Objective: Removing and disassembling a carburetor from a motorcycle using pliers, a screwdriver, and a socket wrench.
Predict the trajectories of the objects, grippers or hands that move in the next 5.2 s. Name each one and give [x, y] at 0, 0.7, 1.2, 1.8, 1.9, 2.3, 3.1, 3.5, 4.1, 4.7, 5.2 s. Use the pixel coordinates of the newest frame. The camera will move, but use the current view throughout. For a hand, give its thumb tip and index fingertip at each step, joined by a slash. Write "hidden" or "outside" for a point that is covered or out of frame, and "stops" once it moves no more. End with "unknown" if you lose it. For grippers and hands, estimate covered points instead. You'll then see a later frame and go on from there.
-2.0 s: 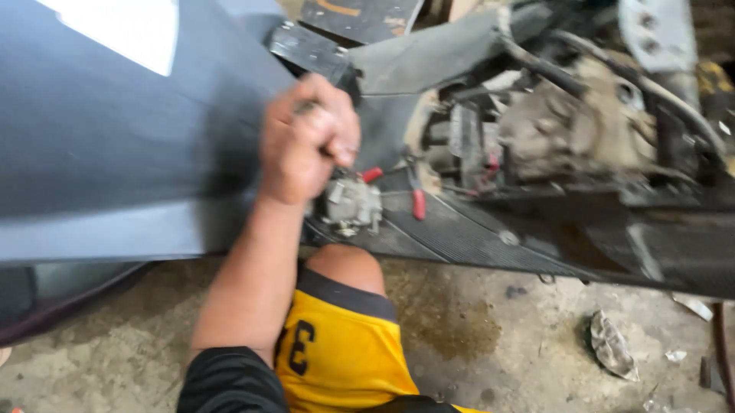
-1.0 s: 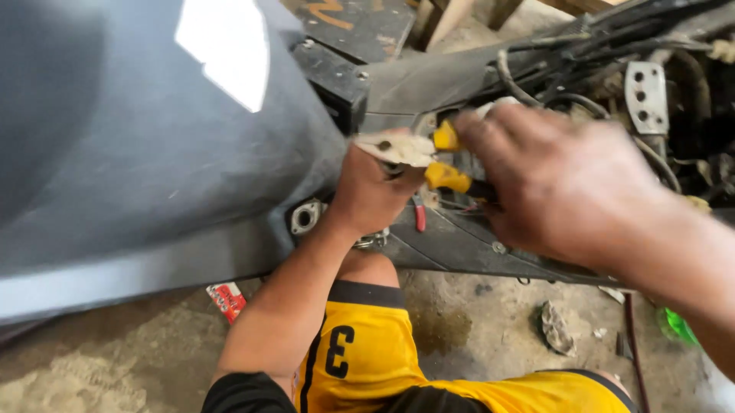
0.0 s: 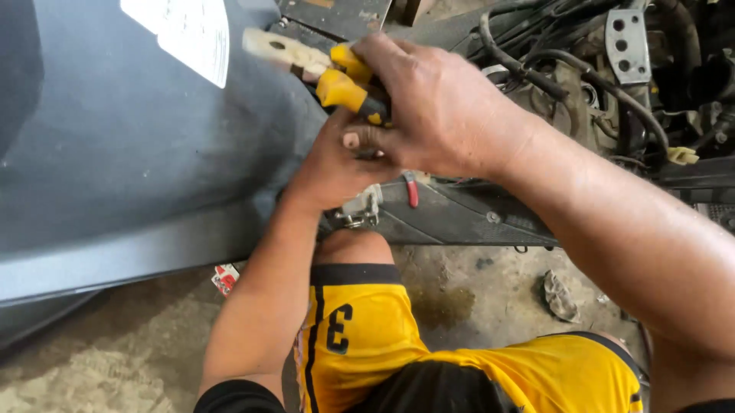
yellow-handled pliers: [339, 78] [484, 22] [424, 140] [495, 107] [442, 120] [385, 123] [389, 142] stops
steel socket driver with extension: hidden [377, 139] [367, 129] [355, 116] [351, 112] [348, 102] [302, 136] [296, 139] [288, 149] [279, 141] [291, 138]
carburetor with intake flange: [358, 208] [358, 208] [358, 208] [358, 208] [358, 208] [360, 200] [356, 193] stops
left hand: [403, 149]/[373, 136] [409, 138]/[384, 162] [417, 132]/[392, 91] [360, 137]/[359, 114] [373, 134]/[360, 124] [369, 134]/[343, 86] [330, 152]/[312, 143] [327, 155]/[305, 128] [315, 156]/[303, 135] [310, 150]/[301, 139] [317, 149]/[308, 138]
right hand: [358, 125]/[372, 49] [537, 70]/outside [491, 142]/[479, 99] [483, 141]/[499, 109] [432, 169]/[428, 137] [383, 170]/[373, 140] [383, 182]/[371, 157] stops

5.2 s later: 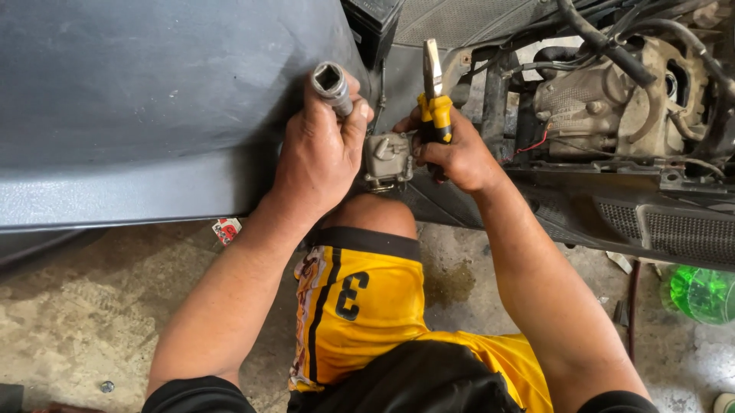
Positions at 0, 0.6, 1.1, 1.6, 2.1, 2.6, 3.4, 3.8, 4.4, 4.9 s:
yellow-handled pliers: [434, 108] [435, 108] [432, 108] [339, 18] [444, 116] [427, 148] [417, 136] [418, 137] [410, 131] [401, 124]
steel socket driver with extension: [332, 86] [331, 84] [342, 96] [350, 92] [358, 88] [363, 81] [365, 91] [336, 124] [320, 233] [279, 270]
carburetor with intake flange: [387, 159] [388, 159] [388, 160] [388, 164] [388, 164] [387, 164] [388, 157] [395, 161] [379, 158] [370, 154]
left hand: [361, 104]/[352, 89] [362, 103]/[349, 87] [363, 115]/[359, 107] [368, 113]/[360, 83] [402, 78]/[382, 96] [400, 70]/[409, 87] [406, 70]/[385, 97] [384, 92]/[364, 123] [350, 233]/[352, 233] [315, 270]/[316, 252]
right hand: [417, 155]/[412, 124] [419, 155]/[410, 125] [420, 152]/[403, 125] [332, 81]/outside [417, 139]/[423, 131] [410, 165]/[413, 155] [404, 169]/[408, 140] [407, 170]/[416, 141] [405, 164]/[407, 146] [394, 158]/[392, 154]

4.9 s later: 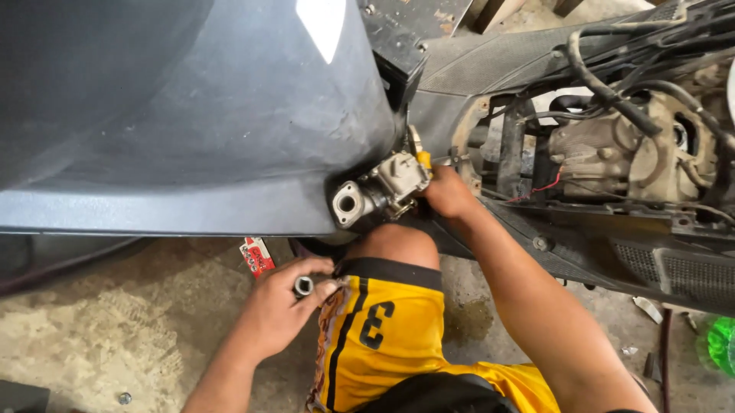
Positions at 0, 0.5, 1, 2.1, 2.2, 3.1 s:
yellow-handled pliers: [423, 158] [416, 155] [415, 155] [489, 222] [482, 222] [477, 213]
steel socket driver with extension: [303, 286] [307, 231] [424, 65] hidden hidden [296, 277]
left hand: [336, 288]/[338, 272] [366, 239]/[344, 237] [478, 67]/[450, 84] [340, 254]/[340, 241] [348, 253]/[348, 234] [341, 279]/[347, 266]
right hand: [415, 188]/[413, 185] [398, 184]/[408, 179] [401, 175]/[406, 172] [485, 253]/[507, 209] [485, 249]/[507, 210] [483, 248]/[499, 209]

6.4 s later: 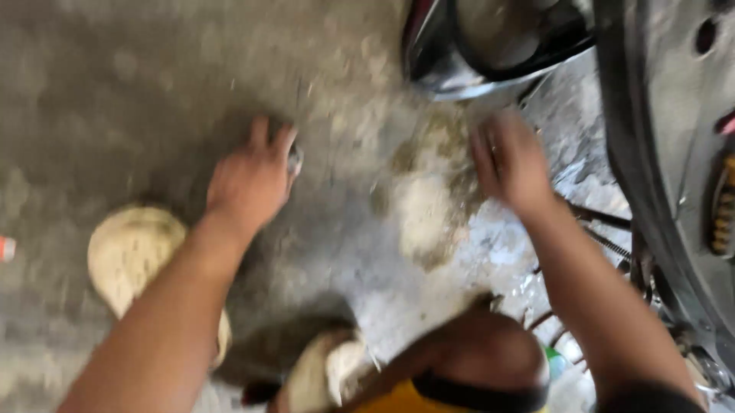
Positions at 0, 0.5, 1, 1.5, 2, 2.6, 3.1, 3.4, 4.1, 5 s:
yellow-handled pliers: [724, 201] [724, 201] [724, 201] [724, 201] [724, 201] [724, 201] outside [702, 143] outside hidden
steel socket driver with extension: [294, 158] [292, 143] [557, 248] hidden hidden outside hidden hidden outside hidden
left hand: [293, 166]/[291, 135] [302, 155]/[294, 124] [619, 206]/[574, 242] unknown
right hand: [476, 140]/[479, 126] [494, 9]/outside [732, 325]/[722, 284] outside outside outside [702, 211]/outside [674, 186]/[729, 151] outside unknown

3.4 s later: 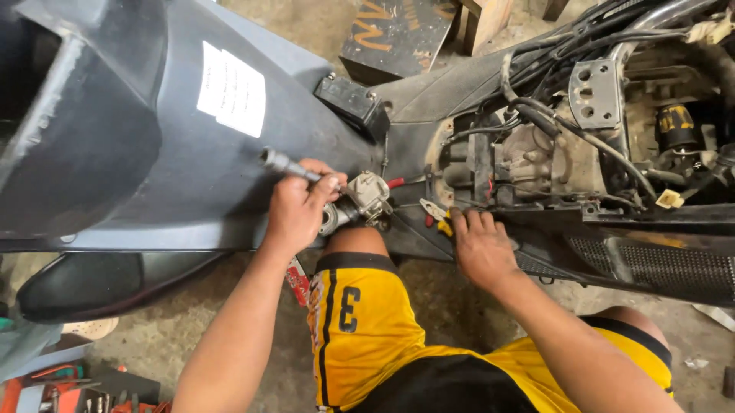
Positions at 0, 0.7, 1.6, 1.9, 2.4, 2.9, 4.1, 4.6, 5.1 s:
yellow-handled pliers: [446, 221] [449, 218] [331, 119] [378, 135] [364, 157] [343, 152] [384, 89] [400, 101] [356, 136]
steel socket driver with extension: [296, 170] [325, 155] [328, 148] [330, 145] hidden hidden [339, 148] [322, 137] [330, 139]
left hand: [332, 174]/[334, 175] [348, 170]/[340, 171] [359, 155]/[344, 127] [350, 131]/[343, 152] [368, 142]/[357, 154] [359, 135]/[356, 142] [353, 139]/[345, 158] [346, 130]/[320, 134] [358, 146]/[365, 131]
right hand: [462, 241]/[457, 214] [453, 241]/[454, 204] [340, 151]/[337, 103] [368, 155]/[368, 102] [397, 189]/[382, 141] [374, 155]/[348, 107] [408, 128]/[395, 101] [409, 117]/[410, 103] [389, 165]/[364, 118]

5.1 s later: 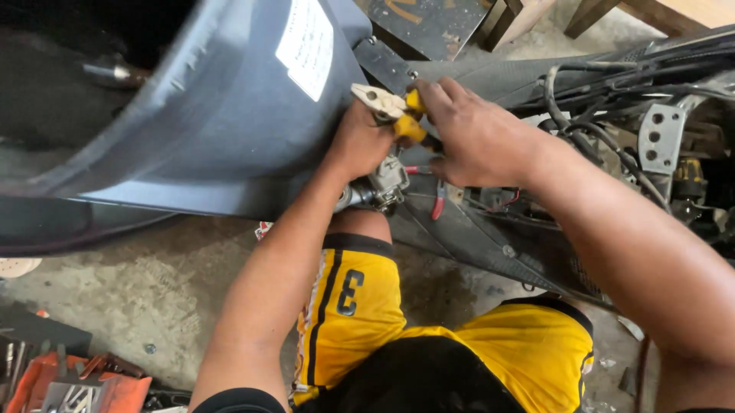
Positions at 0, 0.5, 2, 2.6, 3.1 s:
yellow-handled pliers: [409, 117] [417, 138] [436, 149] [447, 132] [448, 138]
steel socket driver with extension: [378, 114] [383, 117] [367, 116] [404, 113] [409, 121]
carburetor with intake flange: [385, 184] [385, 184] [385, 181] [404, 183] [407, 192]
left hand: [399, 127]/[412, 112] [407, 131]/[391, 126] [380, 141]/[367, 129] [409, 143]/[399, 123] [414, 148]/[407, 131]
right hand: [438, 157]/[423, 100] [449, 158]/[419, 89] [409, 194]/[404, 169] [428, 180]/[414, 149] [431, 181]/[420, 152]

